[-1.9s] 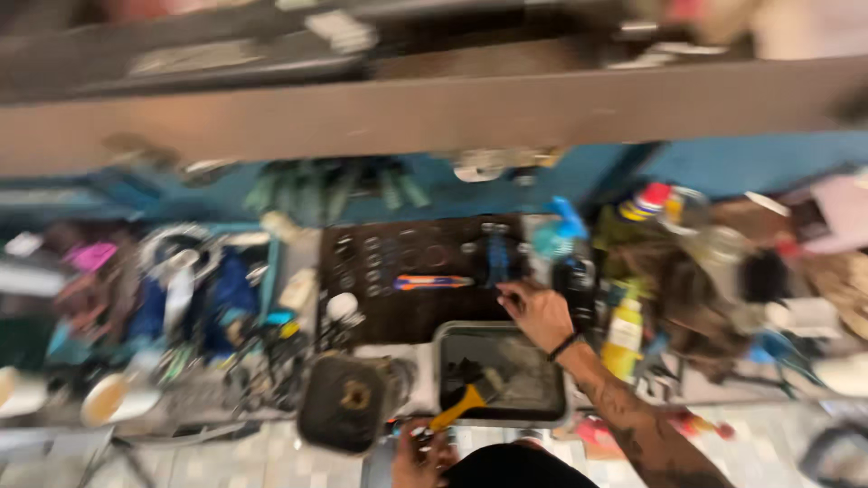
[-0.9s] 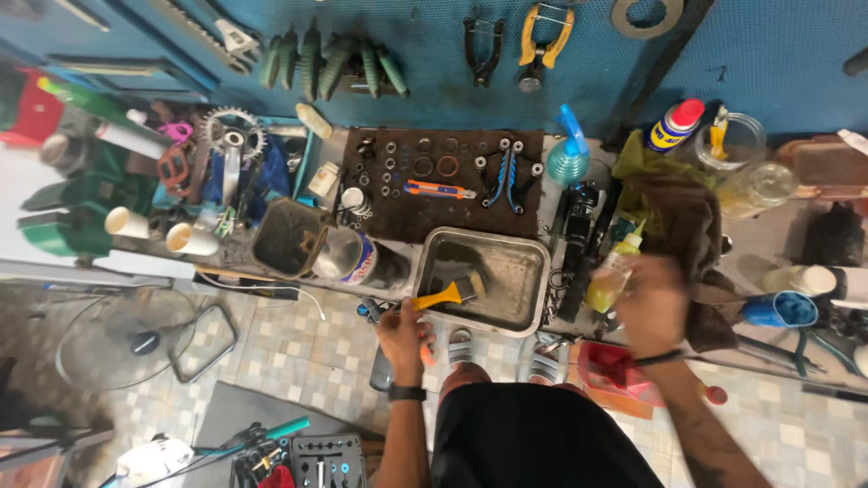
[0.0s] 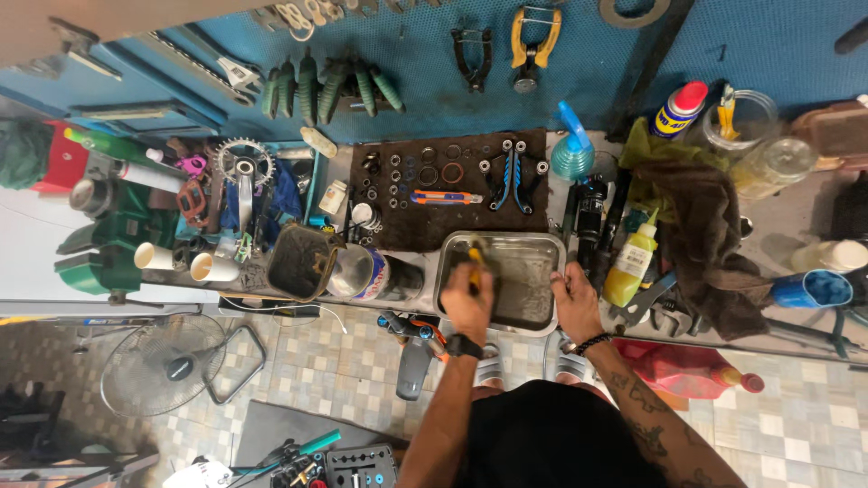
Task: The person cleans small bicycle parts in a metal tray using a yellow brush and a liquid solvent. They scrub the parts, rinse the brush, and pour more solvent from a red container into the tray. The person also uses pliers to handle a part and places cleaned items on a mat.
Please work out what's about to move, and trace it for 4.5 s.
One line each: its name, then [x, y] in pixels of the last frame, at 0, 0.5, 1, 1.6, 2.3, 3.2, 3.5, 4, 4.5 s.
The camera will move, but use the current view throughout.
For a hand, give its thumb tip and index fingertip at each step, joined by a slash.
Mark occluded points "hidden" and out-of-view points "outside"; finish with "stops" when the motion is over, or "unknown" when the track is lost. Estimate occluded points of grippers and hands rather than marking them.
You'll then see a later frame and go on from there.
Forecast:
yellow-handled brush: [475, 266] [488, 260] [512, 267] [501, 296] [484, 295] [520, 262] [462, 263] [272, 208] [234, 225]
metal tray: [502, 282] [498, 282] [499, 286] [501, 285] [503, 283] [506, 284] [517, 286] [516, 188] [395, 172]
left hand: [487, 271]/[480, 266] [507, 258]/[504, 255] [513, 263]/[513, 263] [508, 293]/[507, 293] [496, 300]/[488, 298] [519, 262]/[515, 259] [472, 258]/[466, 257] [233, 227]/[240, 206] [207, 228]/[218, 231]
right hand: [556, 274]/[566, 283] [556, 273]/[563, 282] [555, 274]/[565, 286] [557, 274]/[566, 286] [557, 276]/[567, 288] [559, 279]/[571, 293] [564, 284]/[574, 285] [609, 162]/[621, 163] [462, 126]/[475, 135]

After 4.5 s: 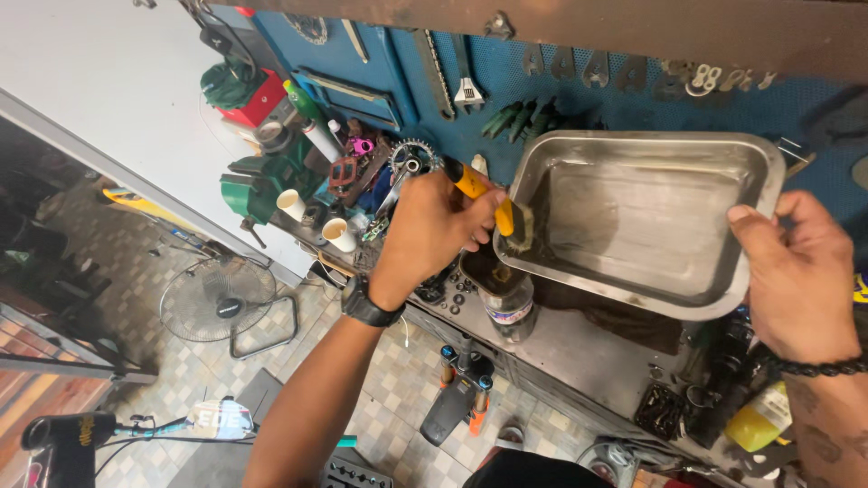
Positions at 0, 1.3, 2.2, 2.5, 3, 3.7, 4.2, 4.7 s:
yellow-handled brush: [488, 198] [530, 188] [500, 195] [496, 214] [498, 252] [433, 256] [493, 223] [472, 202]
metal tray: [637, 221] [595, 220] [584, 246] [562, 252] [551, 253] [544, 220] [547, 233] [550, 231]
left hand: [502, 192]/[493, 197] [528, 205]/[529, 187] [489, 235]/[500, 204] [490, 253]/[501, 234] [487, 283]/[508, 253] [442, 279]/[441, 263] [511, 241]/[507, 229] [473, 257]/[487, 218]
right hand: [742, 213]/[752, 227] [663, 204]/[704, 227] [636, 234]/[674, 256] [613, 251]/[655, 269] [612, 259]/[655, 277] [612, 235]/[658, 252] [606, 233]/[653, 252] [607, 227]/[658, 246]

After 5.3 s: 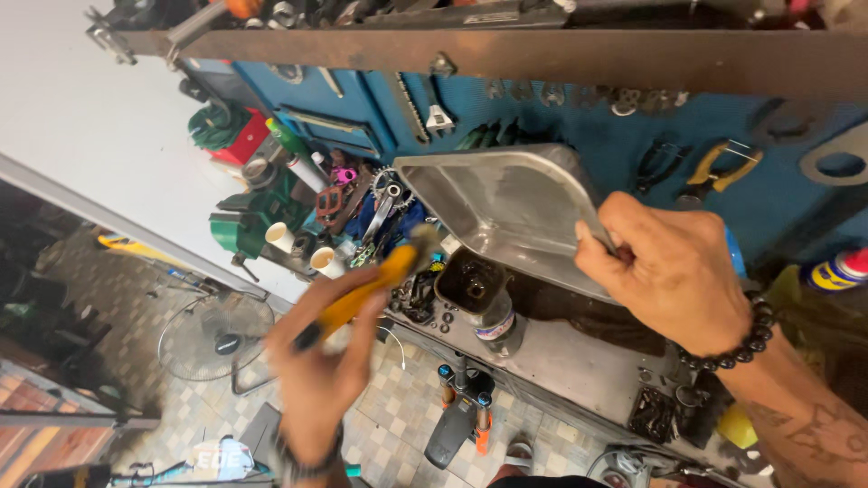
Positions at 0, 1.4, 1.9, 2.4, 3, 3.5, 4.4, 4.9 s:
yellow-handled brush: [369, 287] [481, 267] [634, 403] [600, 384] stops
metal tray: [505, 217] [533, 210] [652, 359] [585, 380] stops
plastic bottle with square funnel: [487, 309] [487, 309] [487, 309] [487, 309] [596, 289] outside outside outside
brown towel: hidden [824, 353] [824, 353] [824, 353] [824, 353] [824, 353] [824, 353] outside
left hand: [369, 311]/[362, 290] [466, 306]/[485, 264] [618, 425]/[628, 390] [475, 366]/[449, 346] [618, 321]/[589, 255] outside outside [700, 477]/[697, 464]
right hand: [580, 232]/[622, 244] [594, 214]/[634, 231] [721, 391]/[735, 412] [641, 402]/[650, 405] outside outside outside outside

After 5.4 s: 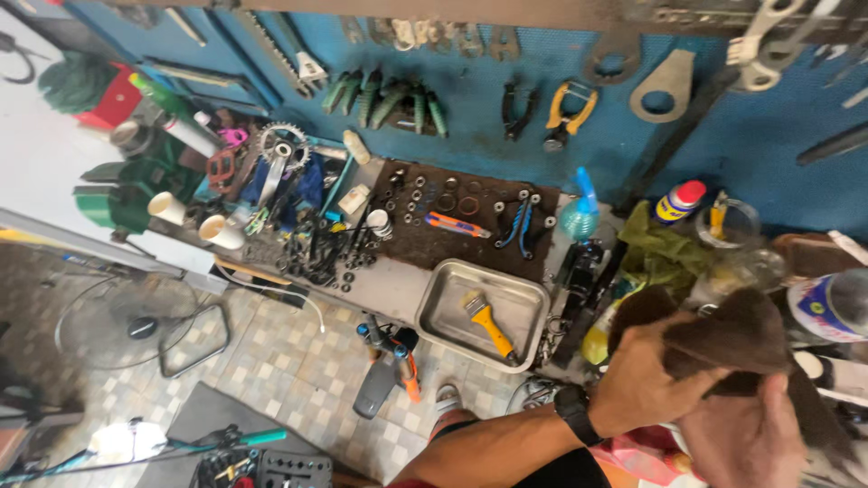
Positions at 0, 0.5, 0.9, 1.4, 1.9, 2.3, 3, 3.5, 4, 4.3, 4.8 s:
brown towel: [726, 346] [705, 381] [688, 273] stops
red jerrycan with spout: [644, 451] [644, 451] [644, 451] [644, 451] [644, 451] [666, 434] [478, 454] [373, 435] [378, 401] [375, 391] [383, 389]
small red spout cap: [711, 449] [711, 449] [711, 449] [711, 449] [711, 449] [747, 471] [601, 455] [494, 390] [504, 349] [513, 348] [524, 340]
left hand: [731, 375]/[716, 337] [594, 444]/[591, 404] [425, 389]/[430, 376] [412, 379]/[421, 371] [498, 448]/[503, 434] [646, 470]/[635, 408] outside/[476, 437] [394, 468]/[377, 411] [399, 428]/[380, 375] [408, 418]/[387, 367] [409, 409]/[403, 354]
right hand: [767, 373]/[731, 313] [668, 374]/[684, 343] [560, 358]/[585, 322] [376, 339]/[383, 302] outside outside [602, 463]/[609, 444] [497, 397]/[494, 383] [505, 351]/[507, 343] [514, 356]/[511, 346] [527, 355]/[522, 330]

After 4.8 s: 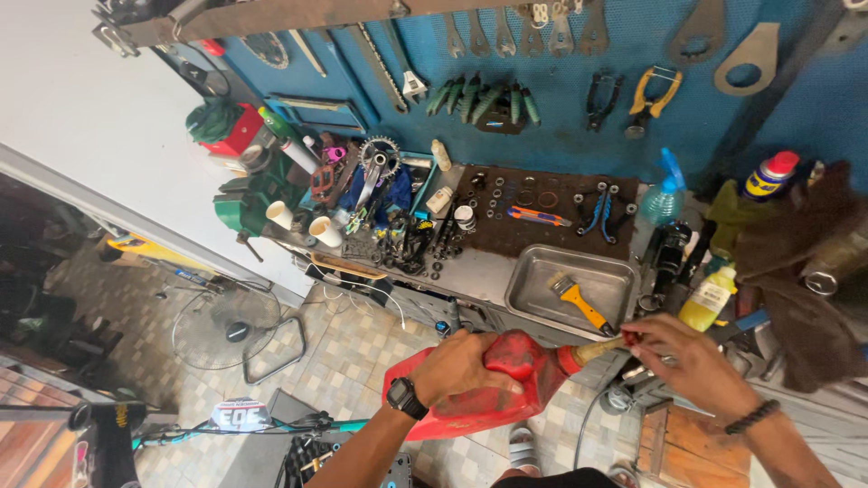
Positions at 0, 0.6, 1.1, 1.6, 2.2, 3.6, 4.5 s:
red jerrycan with spout: [475, 384] [468, 377] [417, 335] [426, 318] [455, 293] [484, 272] [474, 302]
small red spout cap: [632, 336] [677, 306] [776, 394] hidden hidden hidden hidden
left hand: [517, 395]/[503, 345] [512, 366]/[482, 335] [500, 334]/[468, 311] [506, 321]/[480, 297] [535, 303]/[505, 283] [556, 298]/[539, 268] [528, 305]/[494, 281]
right hand: [634, 353]/[627, 328] [678, 333]/[680, 318] [777, 402]/[785, 400] [817, 448]/[821, 449] [812, 455]/[820, 454] [796, 468]/[803, 455] [748, 435]/[755, 420]

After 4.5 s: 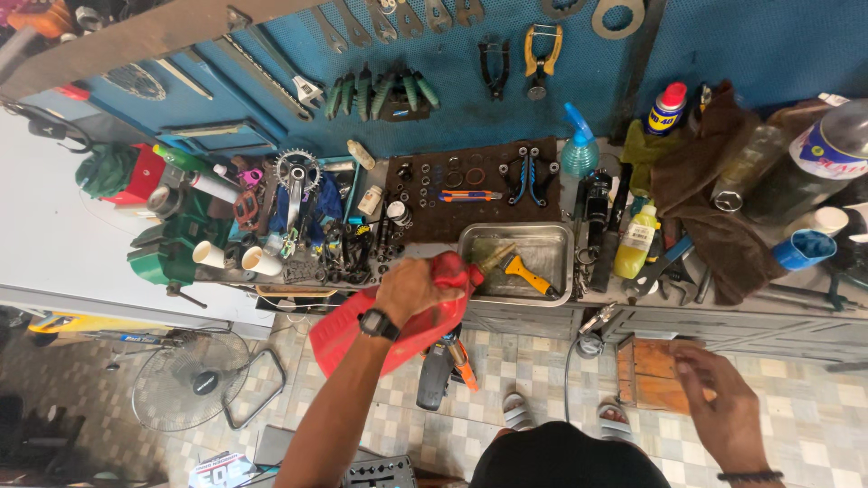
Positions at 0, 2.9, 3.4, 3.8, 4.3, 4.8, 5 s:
red jerrycan with spout: [391, 314] hidden hidden hidden [634, 331] stops
black bicycle linkage part: [323, 266] [323, 266] [323, 266] [273, 266] [467, 288] [623, 334] [587, 303]
orange and blue utility knife: [469, 195] [469, 195] [469, 195] [469, 195] [469, 195] [452, 198] [447, 198]
left hand: [461, 296]/[426, 280] [471, 426]/[482, 431] [329, 287]/[292, 282] [306, 274]/[282, 275] [456, 283]/[454, 247] [459, 199]/[463, 185] [450, 198]/[449, 191]

